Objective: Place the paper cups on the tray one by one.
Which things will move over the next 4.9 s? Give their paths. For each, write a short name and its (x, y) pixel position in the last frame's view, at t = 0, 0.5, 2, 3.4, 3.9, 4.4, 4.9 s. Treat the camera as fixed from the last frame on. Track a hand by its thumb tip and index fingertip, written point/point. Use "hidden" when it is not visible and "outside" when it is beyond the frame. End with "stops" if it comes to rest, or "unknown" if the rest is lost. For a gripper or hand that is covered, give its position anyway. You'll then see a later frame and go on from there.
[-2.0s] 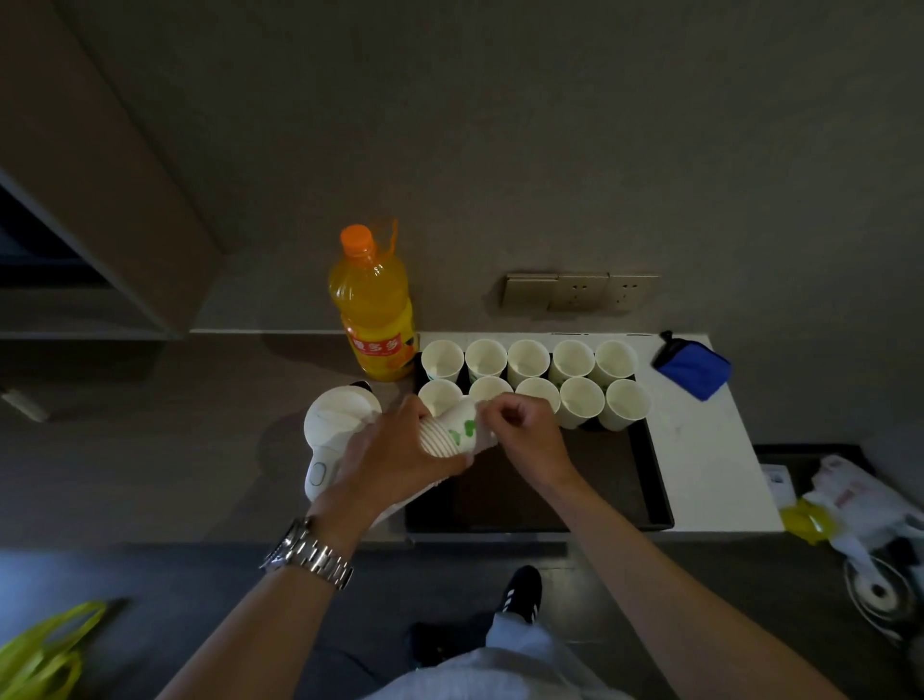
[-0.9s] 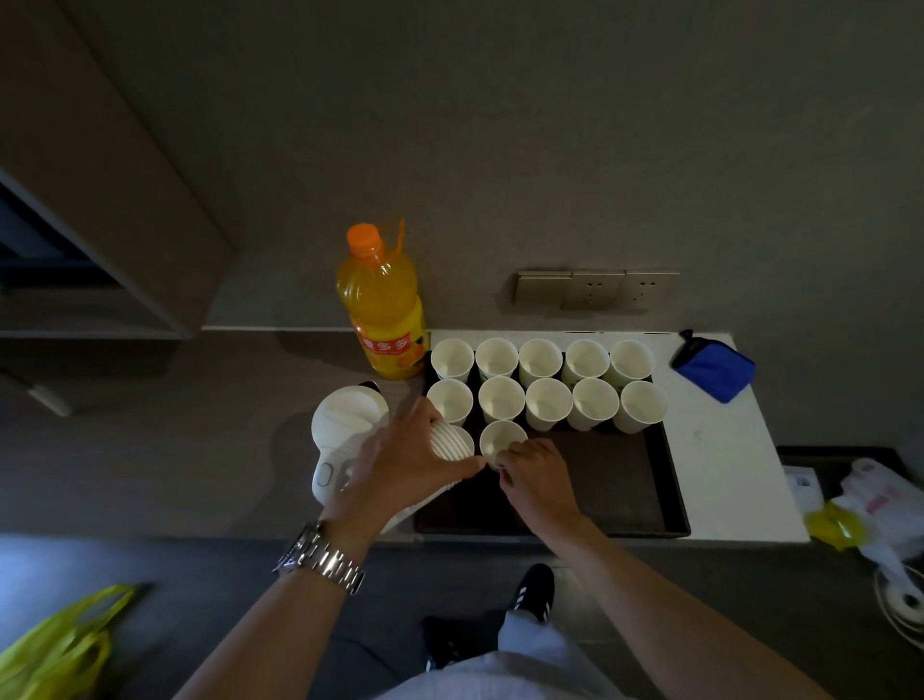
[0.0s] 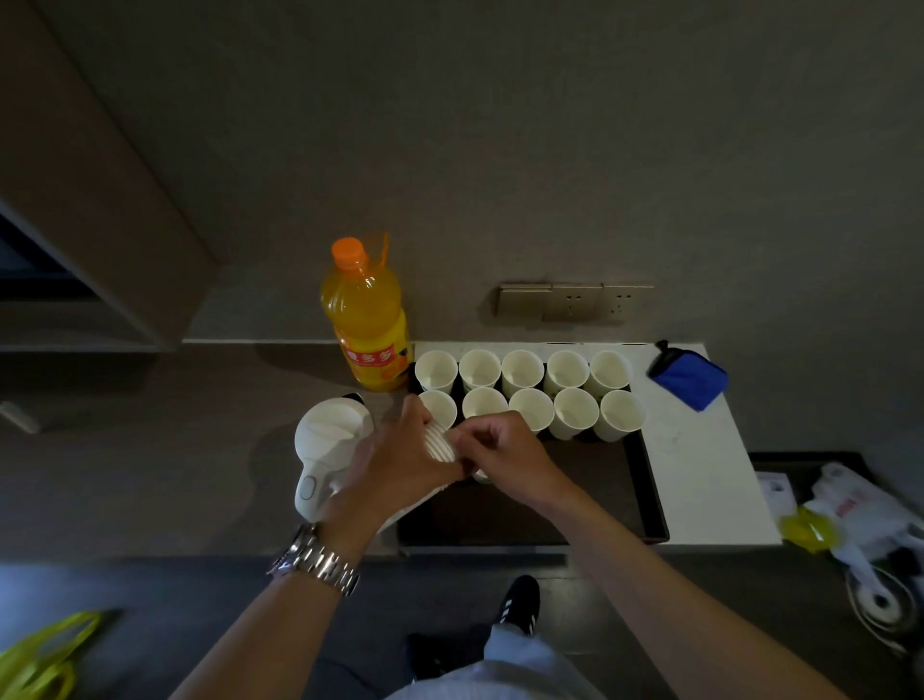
stack of white paper cups: (429, 456) (432, 459) (447, 461) (479, 454) stops
white paper cup: (450, 446) (519, 419) (539, 453) stops
white paper cup: hidden hidden hidden (601, 436) (589, 455) stops
left hand: (476, 465)/(431, 419) (478, 462)/(433, 418) (496, 465)/(448, 421) (523, 468)/(479, 422) stops
right hand: (451, 433)/(447, 451) (535, 394)/(531, 407) (523, 454)/(530, 463) (597, 420)/(606, 431) (575, 480)/(581, 480) (576, 488)/(576, 479) (565, 447)/(568, 454)

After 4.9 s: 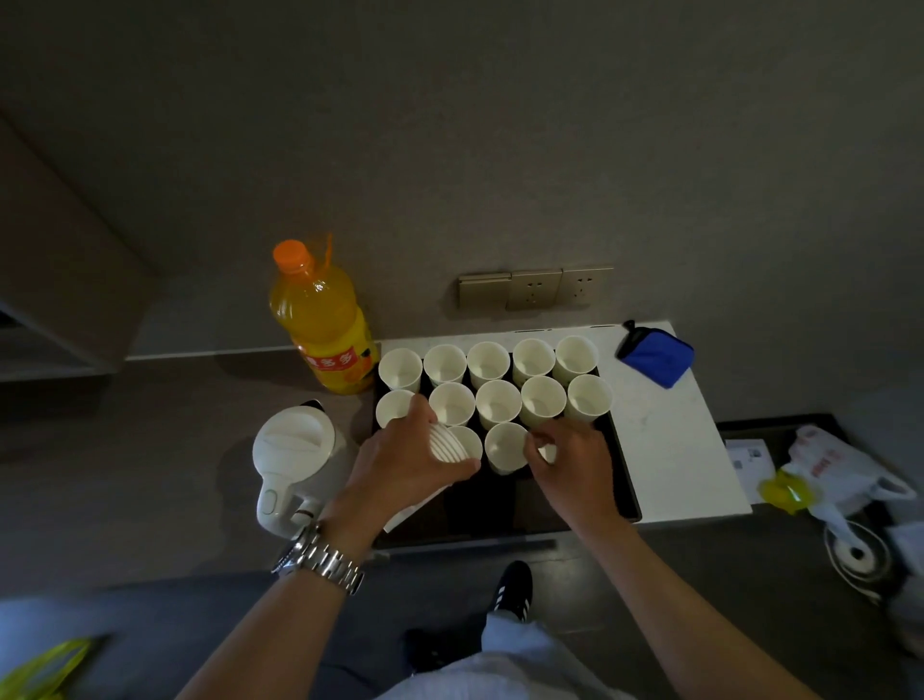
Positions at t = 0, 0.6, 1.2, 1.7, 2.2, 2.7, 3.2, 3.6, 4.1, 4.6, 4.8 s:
stack of white paper cups: (437, 455) (438, 459) (464, 453) (486, 448) (479, 439) (476, 434) (471, 437) (424, 458) (366, 502) (344, 522) (338, 526)
white paper cup: hidden (458, 450) (556, 421) (618, 427) (607, 442) stops
white paper cup: hidden hidden hidden hidden hidden hidden (489, 430) (443, 451) (432, 468) (417, 494) (415, 497)
left hand: (482, 466)/(435, 423) (485, 481)/(446, 429) (513, 468)/(473, 427) (534, 462)/(496, 419) (526, 451)/(489, 415) (523, 446)/(484, 412) (520, 455)/(485, 408) (476, 488)/(431, 430) (411, 516)/(362, 467) (388, 538)/(339, 485) (382, 543)/(335, 492)
right hand: (529, 438)/(533, 444) (458, 439)/(463, 466) (579, 391)/(578, 413) (614, 432)/(624, 438) (596, 469)/(598, 462) (590, 470)/(597, 459) (496, 416)/(501, 453) (441, 453)/(438, 468) (453, 447)/(446, 468) (422, 533)/(418, 539) (424, 539)/(420, 545)

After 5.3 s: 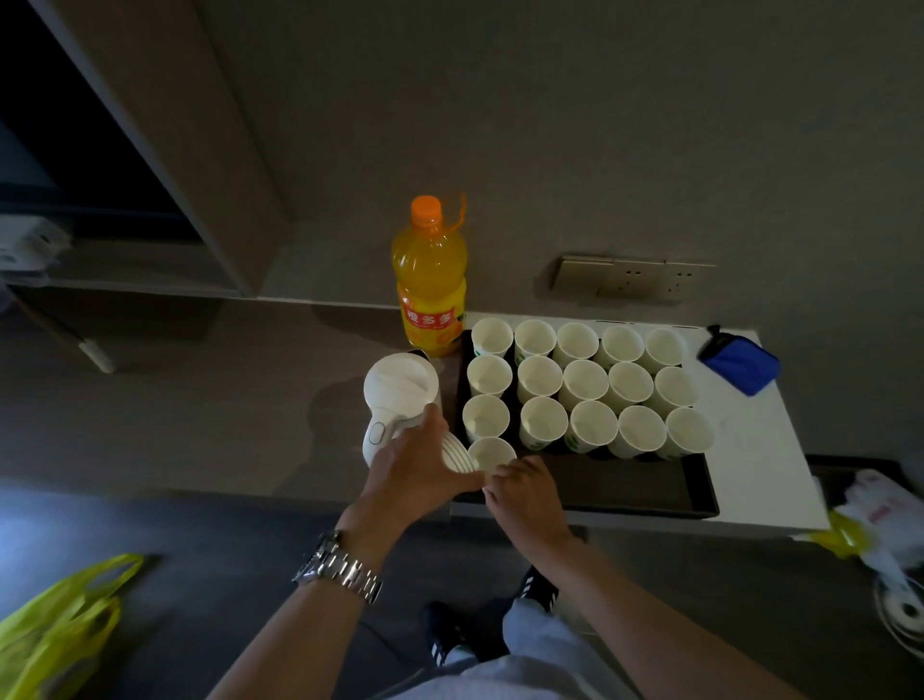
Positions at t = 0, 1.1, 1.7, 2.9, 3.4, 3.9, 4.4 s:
stack of white paper cups: (452, 456) (467, 455) (487, 455) (482, 453) (488, 452) (497, 450) (506, 456)
white paper cup: hidden (480, 451) (533, 439) (547, 459) (547, 459) (551, 465) (555, 472)
white paper cup: hidden hidden hidden hidden hidden (509, 448) (536, 446)
left hand: (494, 478)/(449, 425) (512, 484)/(470, 429) (526, 479)/(486, 425) (523, 465)/(484, 422) (529, 468)/(489, 421) (537, 474)/(503, 421) (550, 481)/(513, 422)
right hand: (495, 505)/(495, 509) (480, 446)/(475, 452) (550, 417)/(545, 421) (543, 488)/(544, 490) (541, 473)/(550, 472) (512, 437)/(520, 473) (543, 435)/(545, 453)

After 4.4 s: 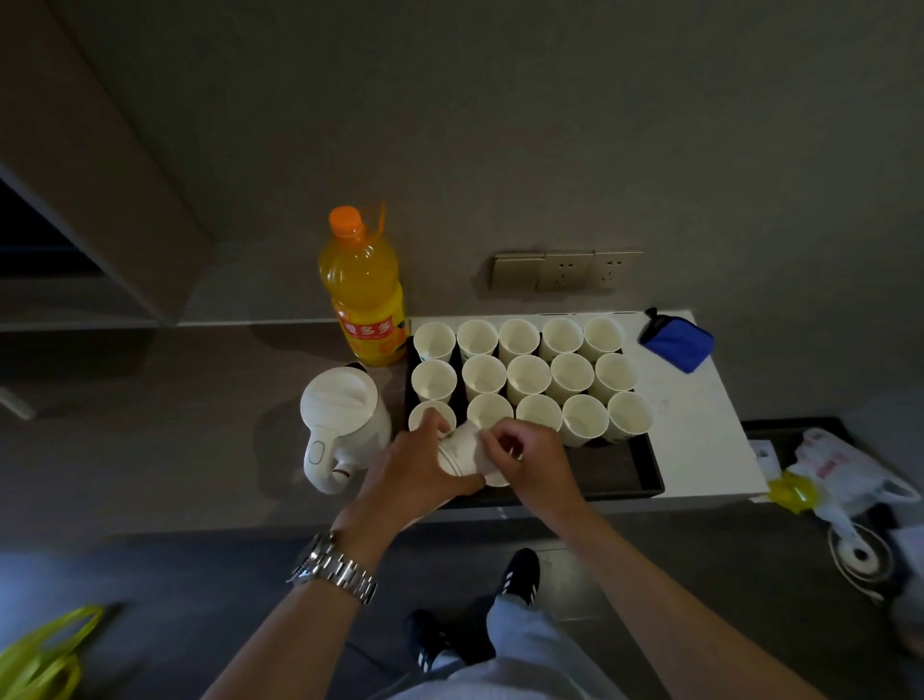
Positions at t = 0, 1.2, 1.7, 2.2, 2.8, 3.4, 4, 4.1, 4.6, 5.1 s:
stack of white paper cups: (445, 460) (481, 446) (485, 436) (496, 430) (518, 425) (529, 416) (533, 417) (536, 418) hidden hidden
white paper cup: (474, 447) (549, 456) (548, 458) (552, 466) stops
white paper cup: hidden hidden hidden (511, 426) (587, 428) (612, 451) (597, 458) stops
white paper cup: hidden hidden hidden hidden hidden hidden hidden hidden (573, 424) (628, 437)
left hand: (489, 481)/(451, 426) (518, 472)/(479, 412) (520, 462)/(489, 406) (540, 455)/(513, 402) (553, 454)/(522, 407) (568, 439)/(529, 397) (570, 446)/(538, 397) (571, 447)/(539, 398) (610, 457)/(580, 405) (643, 472)/(621, 424)
right hand: (480, 435)/(484, 453) (537, 482)/(545, 481) (532, 479)/(546, 475) (523, 421)/(518, 426) (611, 410)/(608, 416) (597, 467)/(606, 464) (584, 474)/(596, 467) (596, 448)/(601, 453) (595, 421)/(592, 421) (665, 436)/(663, 435)

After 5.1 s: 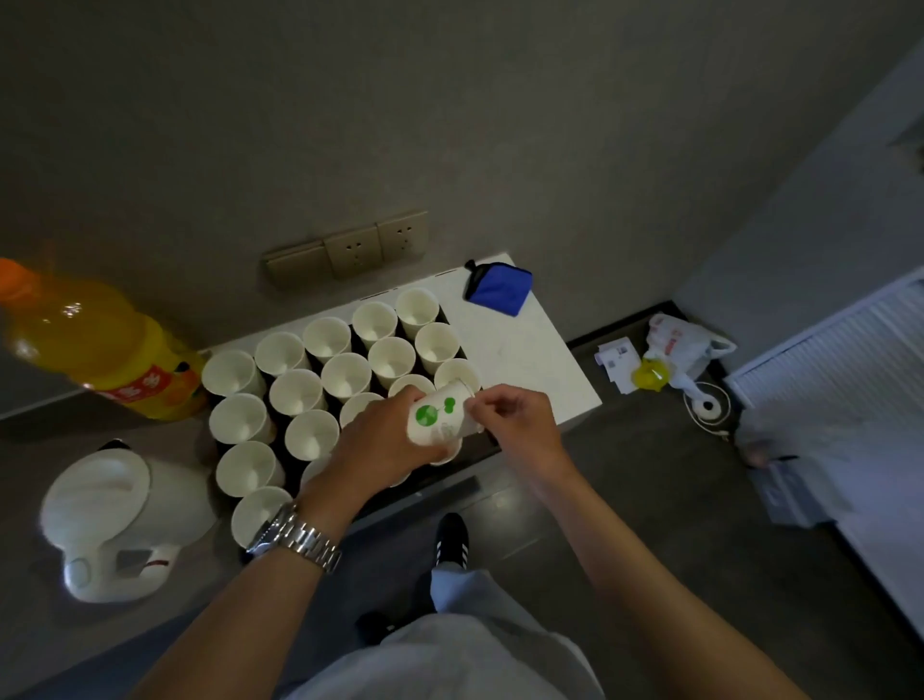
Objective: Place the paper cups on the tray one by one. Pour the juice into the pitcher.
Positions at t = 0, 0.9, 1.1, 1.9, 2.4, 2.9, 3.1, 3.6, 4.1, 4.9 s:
white paper cup: (440, 416) (484, 420) stops
white pitcher with hinged lid: (126, 517) (126, 517) (126, 517) (126, 517) (126, 517) (126, 517) (118, 478) (73, 468) (75, 482) (69, 482)
left hand: (456, 449)/(431, 405) (421, 429)/(412, 405) (415, 432)/(404, 405) (338, 405)/(334, 388) (164, 408)/(171, 419) (165, 464)/(74, 444) (154, 459)/(85, 437) (108, 462)/(70, 412) (95, 498)/(79, 430) (47, 448)/(22, 441)
right hand: (468, 406)/(467, 405) (485, 455)/(486, 451) (476, 454)/(478, 453) (378, 384)/(378, 389) (207, 400)/(218, 408) (162, 473)/(161, 479) (169, 474)/(161, 479) (95, 491)/(115, 463) (110, 506)/(114, 485) (116, 437)/(109, 453)

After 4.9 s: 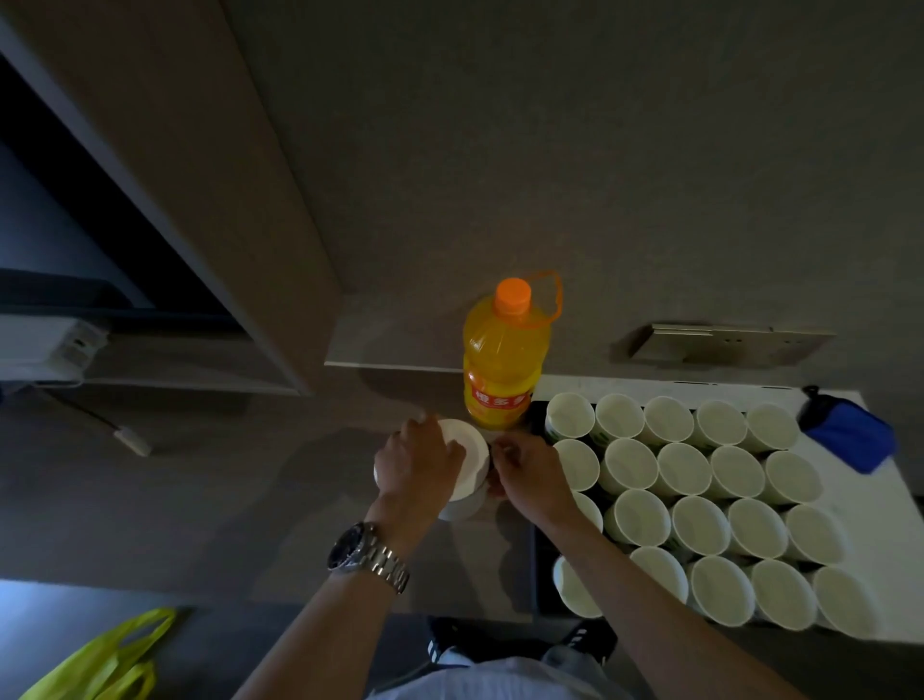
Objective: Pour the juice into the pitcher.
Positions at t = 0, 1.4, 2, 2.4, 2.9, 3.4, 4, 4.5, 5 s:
orange bottle cap: (513, 296) (513, 296) (513, 294) (515, 292) (517, 294) (517, 279) (480, 310) (573, 308) (570, 298)
left hand: (455, 435)/(433, 417) (387, 431)/(410, 450) (523, 302)/(512, 263) (532, 311)/(520, 281) (526, 308)/(512, 269) (544, 260)/(509, 277) (504, 324)/(474, 301) (592, 317)/(554, 287) (596, 309)/(556, 284)
right hand: (500, 448)/(489, 459) (500, 444)/(491, 455) (489, 383)/(542, 331) (478, 376)/(542, 299) (477, 369)/(524, 301) (478, 368)/(530, 296) (479, 367)/(530, 297) (522, 349)/(519, 347) (484, 361)/(519, 310)

